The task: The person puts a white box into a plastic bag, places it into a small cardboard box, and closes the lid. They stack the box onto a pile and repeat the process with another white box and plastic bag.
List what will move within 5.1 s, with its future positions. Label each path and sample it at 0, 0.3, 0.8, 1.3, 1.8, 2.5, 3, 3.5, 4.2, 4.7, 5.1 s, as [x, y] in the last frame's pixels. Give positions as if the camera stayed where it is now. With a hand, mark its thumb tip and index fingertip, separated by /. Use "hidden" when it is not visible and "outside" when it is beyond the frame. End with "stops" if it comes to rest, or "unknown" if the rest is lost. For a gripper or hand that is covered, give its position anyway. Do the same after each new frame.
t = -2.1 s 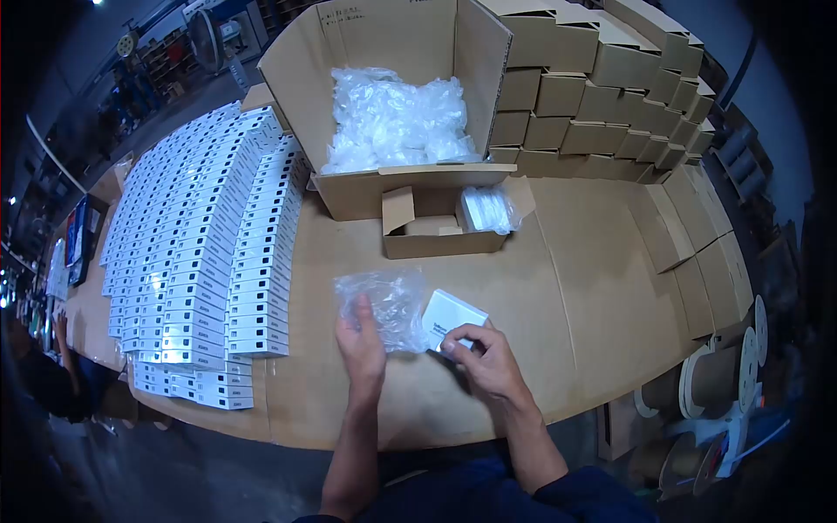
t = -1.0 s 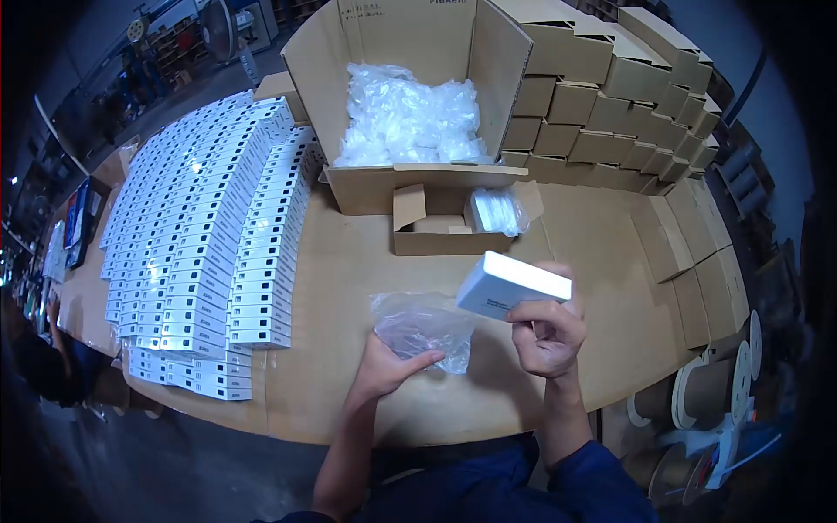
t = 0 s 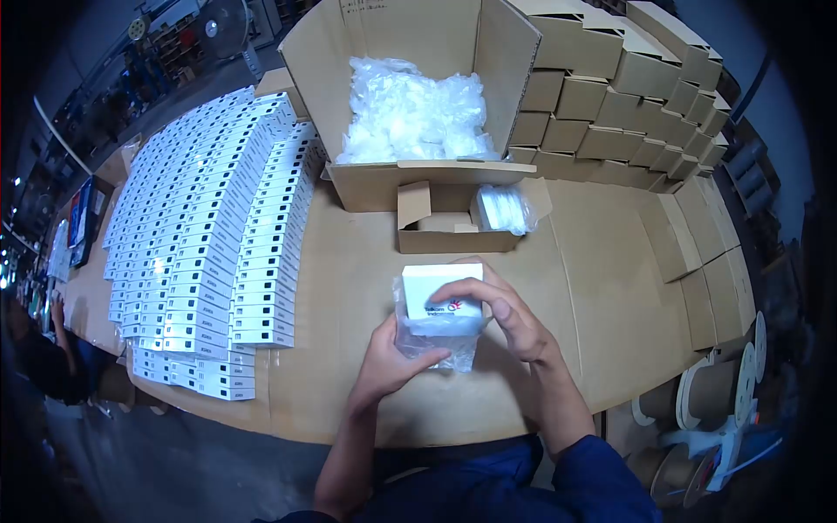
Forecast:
white product box: [442, 298] [424, 302] [438, 309] [435, 327] [438, 332] [439, 324] [441, 331] [438, 330] [479, 196] [474, 201] [476, 205]
clear plastic bag: [435, 329] [421, 317] [434, 315] [435, 322] [438, 328] [436, 317] [436, 325] [435, 330] [475, 191] [474, 198] [476, 202]
left hand: [442, 348]/[432, 312] [393, 314]/[410, 298] [390, 316]/[411, 304] [405, 318]/[417, 300] [405, 312]/[419, 309] [404, 309]/[423, 308] [407, 316]/[408, 291] [426, 340]/[432, 316] [398, 276]/[408, 231] [391, 273]/[407, 229] [390, 272]/[405, 228]
right hand: [498, 306]/[439, 301] [472, 317]/[468, 261] [474, 322]/[475, 313] [468, 317]/[470, 312] [459, 325]/[467, 326] [479, 337]/[476, 301] [455, 348]/[453, 325] [463, 346]/[456, 326] [492, 221]/[500, 218] [480, 217]/[486, 214] [480, 238]/[486, 217]

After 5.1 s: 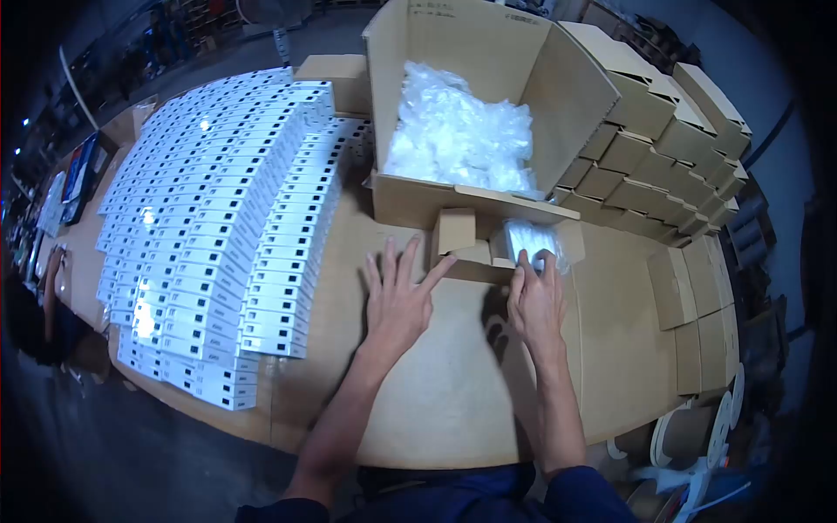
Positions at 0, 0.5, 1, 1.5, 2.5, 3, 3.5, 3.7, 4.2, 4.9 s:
white product box: [272, 348] [272, 348] [271, 352] [354, 372] [532, 110] [512, 96] [526, 69] [534, 72] [565, 249] [540, 359]
clear plastic bag: hidden hidden hidden hidden [491, 137] [483, 98] [488, 70] [496, 75] [527, 243] [499, 342]
left hand: [423, 295]/[450, 255] [308, 388]/[285, 358] [282, 384]/[266, 358] [350, 407]/[350, 392] [474, 144]/[481, 137] [478, 64]/[468, 69] [476, 33]/[477, 34] [474, 27]/[474, 28] [521, 229]/[506, 230] [442, 347]/[428, 293]
right hand: [517, 274]/[524, 254] [370, 361]/[345, 324] [326, 361]/[286, 333] [396, 386]/[383, 322] [528, 113]/[519, 99] [494, 91]/[492, 97] [502, 60]/[510, 59] [529, 74]/[522, 81] [554, 270]/[543, 269] [525, 375]/[516, 374]

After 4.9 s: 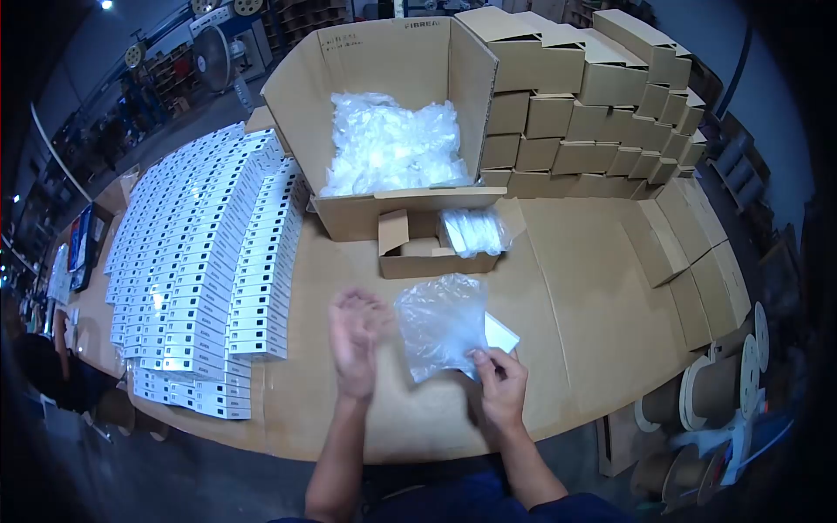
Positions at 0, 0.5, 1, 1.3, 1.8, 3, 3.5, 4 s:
white product box: [496, 337] [507, 305] [444, 319] [440, 332] [418, 333] [427, 351] [422, 356] [430, 355]
clear plastic bag: [441, 326] [434, 348] [425, 360] [429, 365] [418, 361] [425, 345] [421, 353] [424, 357]
left hand: [359, 329]/[356, 288] [435, 371]/[425, 353] [434, 372]/[423, 346] [436, 373]/[427, 346] [391, 349]/[410, 340] [395, 341]/[414, 342] [376, 339]/[395, 346] [417, 363]/[418, 345]
right hand: [473, 354]/[467, 355] [524, 316]/[539, 283] [463, 320]/[485, 303] [452, 317]/[463, 305] [464, 328]/[456, 313] [456, 332]/[447, 335] [430, 365]/[427, 340] [441, 363]/[442, 339]

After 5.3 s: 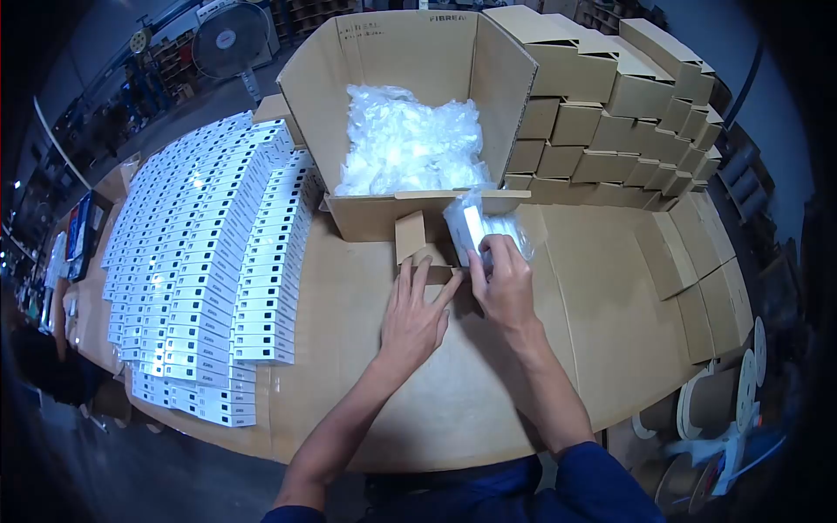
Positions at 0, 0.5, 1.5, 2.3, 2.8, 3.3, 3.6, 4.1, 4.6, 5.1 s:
white product box: [263, 356] [263, 356] [263, 356] [279, 382] [396, 279] [453, 137] [452, 113] [464, 115] [459, 146] [491, 307]
clear plastic bag: hidden hidden hidden hidden hidden [395, 167] [409, 136] [407, 110] [419, 162] [414, 332]
left hand: [444, 312]/[460, 274] [442, 312]/[455, 280] [307, 394]/[294, 376] [283, 408]/[278, 392] [372, 320]/[363, 295] [388, 174]/[380, 163] [399, 123]/[396, 122] [364, 80]/[356, 83] [386, 142]/[400, 142] [377, 317]/[381, 306]
right hand: [473, 253]/[483, 248] [462, 248]/[471, 246] [337, 360]/[312, 338] [308, 368]/[281, 327] [411, 276]/[395, 267] [449, 137]/[441, 133] [419, 125]/[433, 122] [442, 113]/[446, 125] [452, 168]/[454, 174] [492, 322]/[485, 314]

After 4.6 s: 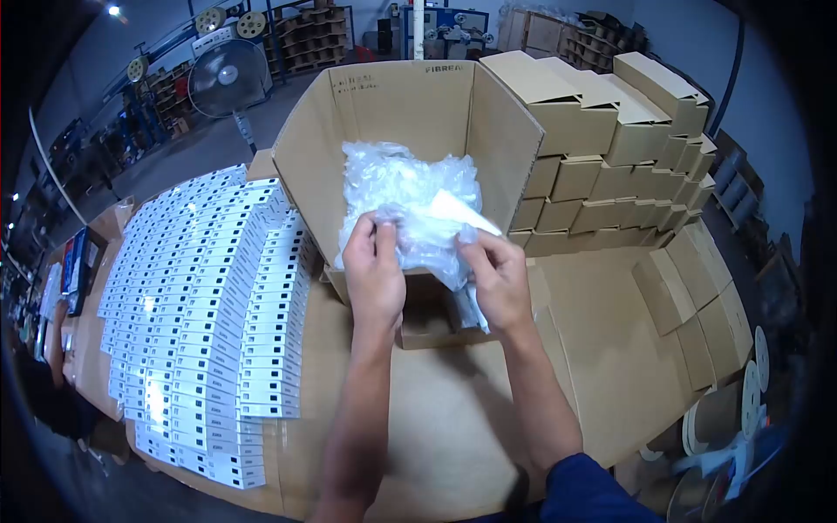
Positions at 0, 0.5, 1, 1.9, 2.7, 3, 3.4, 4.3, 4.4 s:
white product box: [462, 218] [497, 385] [507, 399] [494, 404] [487, 408] [485, 400] [511, 386] [453, 416] [458, 419]
clear plastic bag: [422, 242] [423, 409] [464, 435] [454, 419] [449, 412] [448, 419] [456, 433] [451, 445] [450, 448]
left hand: [388, 221]/[402, 220] [386, 396]/[389, 384] [396, 429]/[394, 411] [456, 425]/[444, 415] [447, 415]/[442, 399] [447, 426]/[435, 411] [456, 444]/[446, 424] stops
right hand: [457, 249]/[459, 253] [499, 397]/[491, 388] [499, 423]/[489, 415] [479, 429]/[479, 418] [472, 428]/[469, 421] [472, 427]/[470, 418] [521, 398]/[550, 366] [469, 419]/[477, 405] [478, 420]/[462, 418]

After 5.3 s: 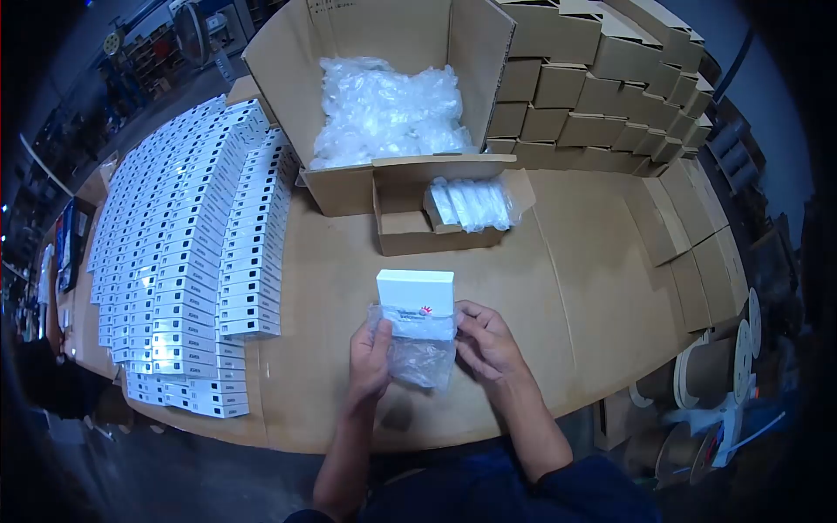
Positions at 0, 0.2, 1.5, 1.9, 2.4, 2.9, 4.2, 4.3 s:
white product box: [416, 305] [427, 313] [428, 330] [421, 333] [425, 331] [420, 327] [413, 210] [415, 201]
clear plastic bag: [416, 348] [420, 349] [426, 331] [418, 328] [423, 327] [413, 322] [407, 206] [410, 195]
left hand: [384, 320]/[401, 310] [384, 320]/[401, 308] [386, 330]/[385, 323] [378, 315]/[375, 308] [408, 327]/[413, 309] [383, 315]/[400, 315] [382, 293]/[369, 239] [385, 284]/[380, 233]
right hand: [456, 317]/[444, 312] [461, 310]/[448, 306] [469, 310]/[460, 312] [448, 324]/[455, 284] [435, 333]/[431, 324] [450, 329]/[444, 307] [439, 237]/[443, 231] [435, 226]/[437, 218]

